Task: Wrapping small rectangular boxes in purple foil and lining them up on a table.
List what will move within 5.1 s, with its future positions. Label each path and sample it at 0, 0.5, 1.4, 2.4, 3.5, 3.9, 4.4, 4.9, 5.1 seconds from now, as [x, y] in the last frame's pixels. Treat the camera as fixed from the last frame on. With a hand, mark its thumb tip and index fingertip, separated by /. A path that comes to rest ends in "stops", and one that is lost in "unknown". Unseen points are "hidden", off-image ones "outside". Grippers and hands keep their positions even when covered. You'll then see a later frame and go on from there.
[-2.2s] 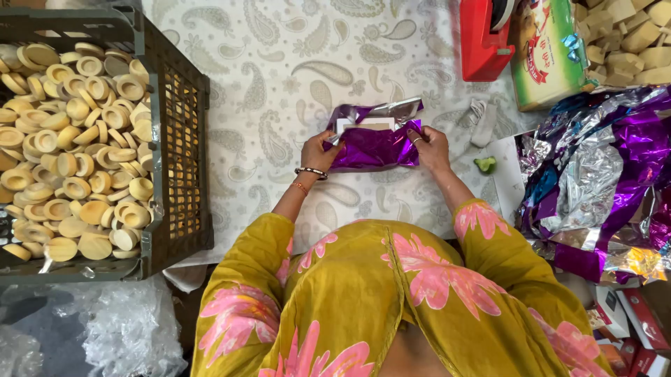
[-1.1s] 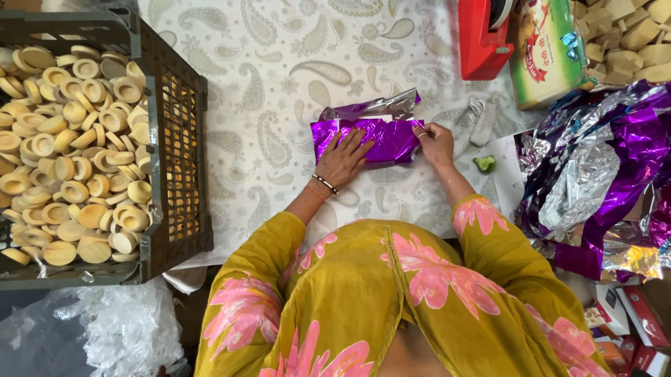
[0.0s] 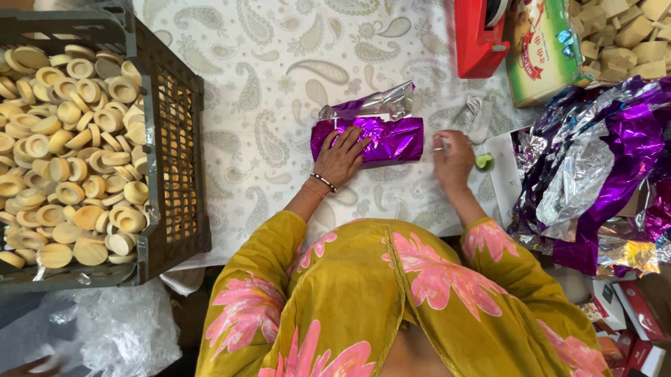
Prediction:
left hand: [362, 158]/[369, 137] [362, 152]/[363, 137] [359, 98]/[361, 96] [369, 139]/[372, 114] [366, 158]/[365, 139] stops
right hand: [436, 138]/[437, 135] [377, 154]/[370, 135] [377, 154]/[371, 137] [374, 153]/[372, 142] [377, 154]/[375, 142] [384, 150]/[387, 140] [409, 140]/[404, 132] [381, 159]/[381, 136] [374, 170]/[374, 138]

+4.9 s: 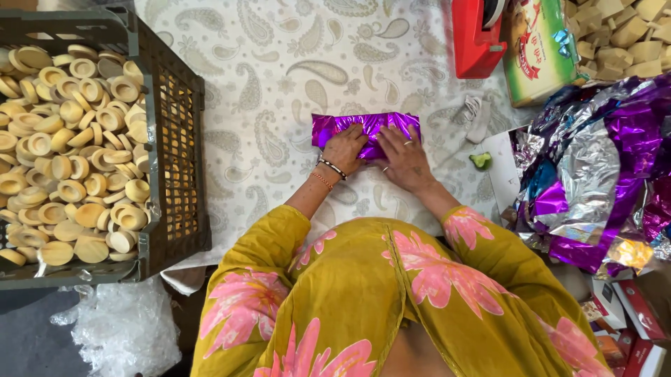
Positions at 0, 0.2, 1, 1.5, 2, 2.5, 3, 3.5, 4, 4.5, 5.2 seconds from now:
left hand: [364, 163]/[366, 140] [366, 160]/[366, 136] [312, 184]/[308, 135] [326, 156]/[327, 142] [327, 129]/[320, 122] [325, 122]/[321, 118] [387, 208]/[387, 206] [359, 161]/[364, 142] [352, 151]/[350, 145] [353, 157]/[355, 145] [354, 159]/[355, 150]

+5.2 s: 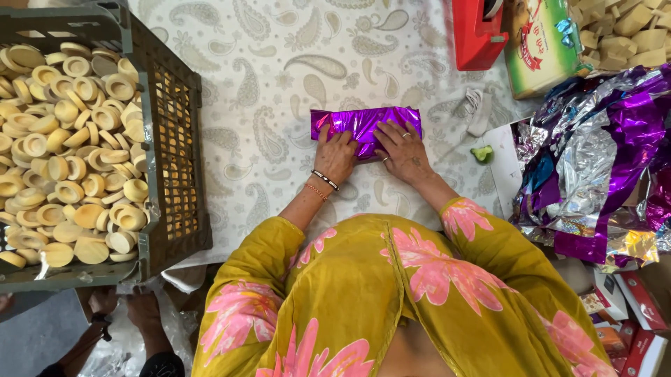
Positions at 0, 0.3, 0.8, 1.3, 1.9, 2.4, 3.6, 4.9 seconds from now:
left hand: [354, 155]/[355, 147] [354, 156]/[354, 148] [363, 153]/[361, 131] [357, 132]/[360, 128] [358, 133]/[360, 129] [361, 157]/[362, 124] [361, 156]/[365, 141] [361, 155]/[364, 140]
right hand: [377, 152]/[376, 132] [382, 154]/[378, 140] [406, 149]/[403, 136] [378, 168]/[369, 152] [371, 164]/[368, 151] [370, 163]/[366, 148] [438, 117]/[437, 107] [491, 34]/[492, 39]

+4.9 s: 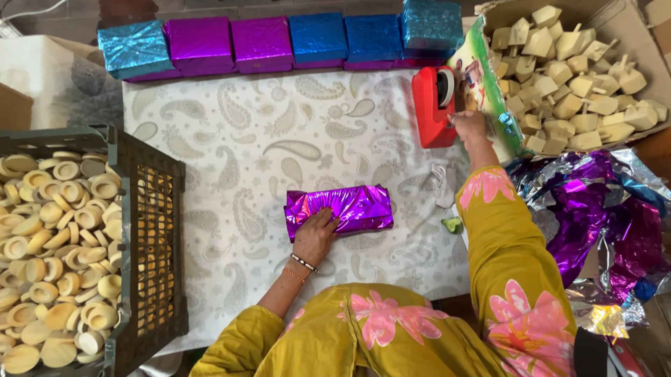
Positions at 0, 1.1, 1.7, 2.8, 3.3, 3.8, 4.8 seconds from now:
right hand: [449, 115]/[450, 119] [452, 129]/[457, 127] [451, 130]/[453, 129] [381, 200]/[379, 196] [350, 216]/[354, 213] [353, 221]/[363, 222] [355, 251]/[353, 221]

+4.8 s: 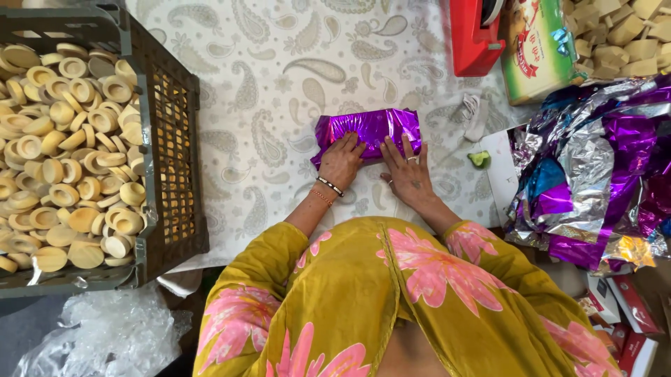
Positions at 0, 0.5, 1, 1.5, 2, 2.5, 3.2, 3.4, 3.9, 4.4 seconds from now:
left hand: [362, 161]/[363, 144] [361, 161]/[364, 144] [355, 167]/[355, 154] [331, 189]/[303, 148] [357, 181]/[366, 127] [345, 157]/[349, 134] [349, 161]/[350, 137] [353, 165]/[351, 145] [367, 176]/[355, 151] [323, 138]/[317, 123]
right hand: [382, 178]/[383, 146] [376, 166]/[375, 142] [378, 165]/[373, 141] [376, 166]/[374, 142] [377, 168]/[373, 143] [377, 166]/[374, 142] [388, 152]/[386, 158] [390, 142]/[385, 149] [381, 136]/[383, 140] [395, 158]/[392, 158]

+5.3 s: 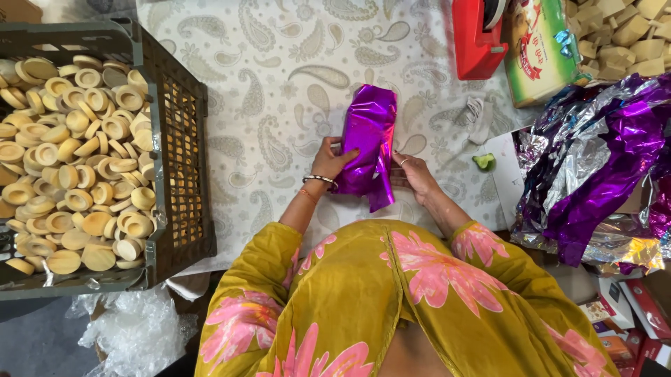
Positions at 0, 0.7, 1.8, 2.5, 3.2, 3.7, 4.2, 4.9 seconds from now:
small box in purple foil wrapping: [368, 143] [356, 118] [391, 129] [385, 151] [380, 155] [382, 151] [381, 150] [381, 156]
left hand: [357, 151]/[342, 139] [358, 144]/[346, 132] [358, 168]/[346, 145] [382, 167]/[362, 113] [373, 170]/[360, 119] [380, 156]/[361, 118] [382, 150]/[369, 122] [372, 155]/[360, 142]
right hand: [396, 152]/[387, 161] [378, 167]/[364, 160] [417, 142]/[421, 129] [393, 168]/[397, 132] [394, 153]/[393, 140] [391, 146]/[392, 138] [390, 142]/[392, 135] [389, 151]/[394, 137]

